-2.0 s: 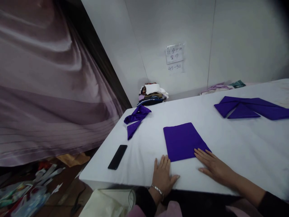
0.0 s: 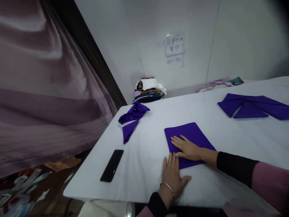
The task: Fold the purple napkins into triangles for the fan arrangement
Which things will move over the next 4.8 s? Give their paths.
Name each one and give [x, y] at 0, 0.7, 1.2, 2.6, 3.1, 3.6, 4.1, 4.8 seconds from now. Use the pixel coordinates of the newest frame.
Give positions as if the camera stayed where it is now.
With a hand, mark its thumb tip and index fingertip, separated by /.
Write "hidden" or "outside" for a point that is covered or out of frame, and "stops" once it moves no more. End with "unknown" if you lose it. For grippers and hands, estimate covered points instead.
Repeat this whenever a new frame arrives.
purple square-folded napkin: [188, 144] [188, 144] [188, 144] [195, 149] stops
left hand: [189, 177]/[179, 156] [174, 145]/[171, 136] [174, 145]/[171, 136] [163, 149]/[165, 144] [183, 168]/[183, 164] [188, 173]/[182, 159] [175, 142]/[172, 133] [176, 142]/[171, 134]
right hand: [175, 155]/[169, 142] [179, 136]/[177, 127] [190, 119]/[188, 116] [227, 164]/[235, 170] [178, 156]/[170, 148] [166, 146]/[163, 136] [174, 141]/[172, 132] [187, 134]/[185, 126]

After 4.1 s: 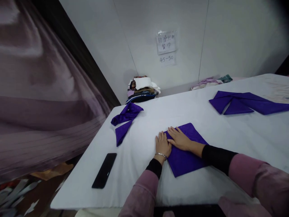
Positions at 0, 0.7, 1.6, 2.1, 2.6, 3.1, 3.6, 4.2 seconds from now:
left hand: [169, 141]/[166, 133] [170, 141]/[166, 134] [169, 143]/[167, 133] [171, 141]/[165, 134] [170, 141]/[165, 133] [171, 141]/[165, 134] [184, 137]/[173, 130] [170, 137]/[159, 132]
right hand: [168, 141]/[166, 131] [180, 133]/[179, 125] [161, 144]/[160, 133] [179, 133]/[178, 126] [171, 142]/[169, 131] [179, 135]/[177, 126] stops

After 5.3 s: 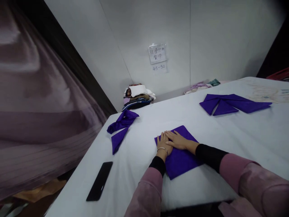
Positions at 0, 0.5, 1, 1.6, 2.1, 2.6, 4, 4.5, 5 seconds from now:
left hand: [172, 142]/[168, 133] [174, 140]/[166, 133] [170, 141]/[166, 133] [155, 144]/[153, 137] [168, 143]/[160, 137] [158, 147]/[153, 141] [177, 165]/[171, 151] [180, 165]/[172, 150] [162, 162]/[163, 160]
right hand: [166, 143]/[164, 133] [176, 133]/[176, 125] [166, 141]/[164, 131] [169, 138]/[167, 129] [169, 138]/[167, 129] [169, 138]/[168, 130] [161, 136]/[159, 129] [162, 132]/[161, 126] [186, 161]/[178, 149]

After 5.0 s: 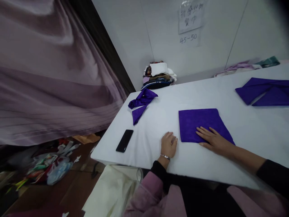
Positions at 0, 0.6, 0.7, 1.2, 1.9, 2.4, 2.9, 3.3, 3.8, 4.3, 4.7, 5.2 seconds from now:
purple square-folded napkin: [203, 125] [203, 125] [203, 125] [206, 125] [191, 128] [189, 130] stops
left hand: [176, 139]/[177, 138] [181, 138]/[181, 141] [181, 138]/[181, 141] [179, 138]/[179, 139] [165, 130]/[165, 129] [174, 137]/[177, 135] [174, 127]/[172, 121] [179, 132]/[171, 123] [180, 132]/[171, 124] [176, 120]/[172, 114] [176, 109]/[171, 107] unknown
right hand: [200, 144]/[194, 132] [205, 141]/[199, 134] [211, 135]/[205, 130] [232, 133]/[228, 127] [226, 142]/[219, 136] [209, 145]/[201, 144] [190, 130]/[183, 124] [167, 125]/[167, 117] [171, 118]/[171, 111] [183, 109]/[183, 106] [179, 107]/[179, 103] [182, 107]/[182, 102]

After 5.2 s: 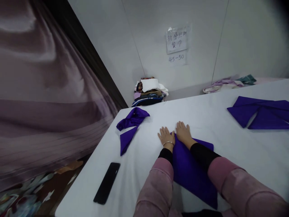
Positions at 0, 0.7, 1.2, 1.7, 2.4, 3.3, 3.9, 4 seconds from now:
right hand: [177, 129]/[177, 123] [205, 134]/[203, 126] [186, 138]/[184, 130] [179, 148]/[177, 136] [209, 148]/[204, 137] [169, 147]/[167, 137] stops

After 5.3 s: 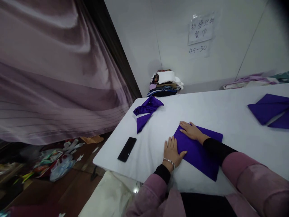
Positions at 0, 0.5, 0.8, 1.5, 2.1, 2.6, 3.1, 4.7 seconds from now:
purple square-folded napkin: [199, 148] [199, 148] [199, 148] [199, 148] [199, 148] [199, 148] [199, 148] [197, 141]
left hand: [187, 151]/[176, 139] [180, 156]/[171, 143] [189, 143]/[179, 132] [188, 144]/[179, 133] [188, 144]/[179, 132] [190, 137]/[180, 129] [195, 130]/[188, 123] unknown
right hand: [180, 130]/[178, 125] [180, 130]/[178, 125] [180, 130]/[178, 125] [175, 129]/[174, 122] [176, 132]/[175, 124] unknown

